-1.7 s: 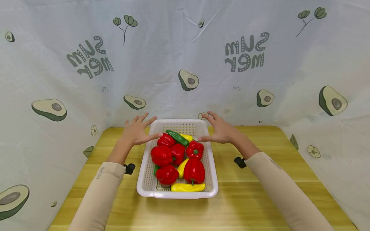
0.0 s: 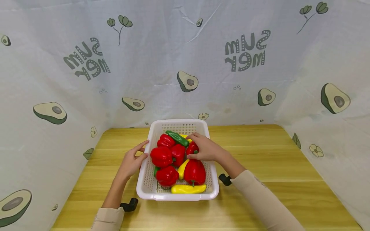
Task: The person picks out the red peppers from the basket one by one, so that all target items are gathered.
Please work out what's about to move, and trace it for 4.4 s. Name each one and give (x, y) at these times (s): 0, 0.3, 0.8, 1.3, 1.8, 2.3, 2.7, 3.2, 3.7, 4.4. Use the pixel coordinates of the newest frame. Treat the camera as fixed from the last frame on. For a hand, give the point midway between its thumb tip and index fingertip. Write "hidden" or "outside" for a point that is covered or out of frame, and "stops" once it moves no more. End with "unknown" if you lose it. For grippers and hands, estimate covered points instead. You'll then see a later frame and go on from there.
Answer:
small red bell pepper: (193, 149) (192, 150) (190, 150) (190, 147) (190, 145) (198, 137) (212, 132) (222, 135) stops
right hand: (193, 149) (194, 151) (193, 151) (193, 149) (194, 146) (202, 138) (219, 131) (230, 132) stops

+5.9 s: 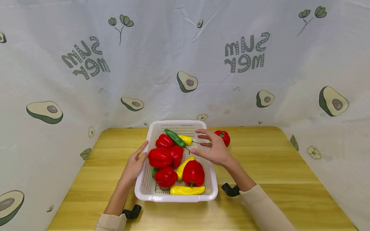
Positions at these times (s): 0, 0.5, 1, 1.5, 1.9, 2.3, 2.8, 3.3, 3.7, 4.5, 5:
red bell pepper: (194, 173) (194, 173) (193, 174) (191, 174) (189, 174) (186, 173) (183, 164) (185, 158) (192, 154) (224, 138) (240, 133)
right hand: (200, 142) (187, 158) (188, 174) (191, 177) (189, 176) (189, 172) (190, 163) (192, 157) (200, 152) (235, 135) (252, 130)

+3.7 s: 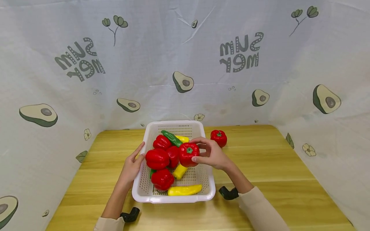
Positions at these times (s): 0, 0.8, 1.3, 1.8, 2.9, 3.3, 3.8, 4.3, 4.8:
red bell pepper: (189, 154) (220, 137) (235, 132) (238, 134) (234, 137) stops
right hand: (196, 152) (232, 134) (248, 129) (251, 132) (247, 136) (250, 131) (228, 128) (198, 129) (171, 135)

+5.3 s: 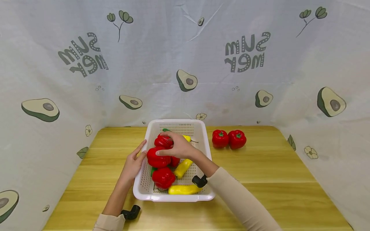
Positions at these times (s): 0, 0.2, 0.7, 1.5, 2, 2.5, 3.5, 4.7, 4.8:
red bell pepper: (158, 157) (158, 157) (158, 157) (161, 154) (165, 153) (179, 147) (222, 140) (224, 153) (224, 153)
right hand: (165, 144) (163, 149) (160, 157) (165, 154) (171, 149) (185, 145) (232, 140) (233, 152) (234, 153)

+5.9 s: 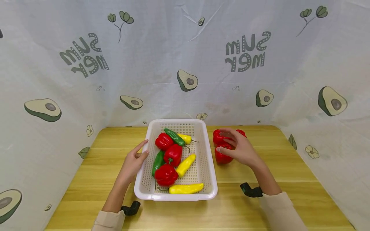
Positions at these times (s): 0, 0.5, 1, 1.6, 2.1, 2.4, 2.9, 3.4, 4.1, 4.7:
red bell pepper: (166, 175) (166, 175) (166, 175) (166, 175) (166, 175) (166, 176) (170, 174) (171, 174) (173, 174) (172, 160)
right hand: (225, 140) (192, 137) (173, 147) (169, 161) (168, 171) (170, 175) (171, 175) (175, 176) (176, 179) (175, 163)

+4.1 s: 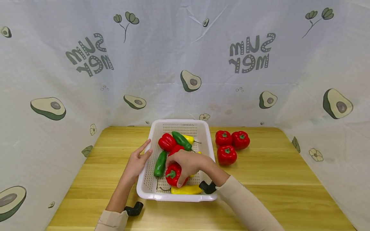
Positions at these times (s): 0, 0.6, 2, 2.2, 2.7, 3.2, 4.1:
red bell pepper: (175, 175) (175, 160) (221, 144) (229, 143) (246, 145) (247, 150) (244, 154)
right hand: (179, 179) (178, 163) (227, 143) (236, 142) (254, 143) (257, 148) (253, 153)

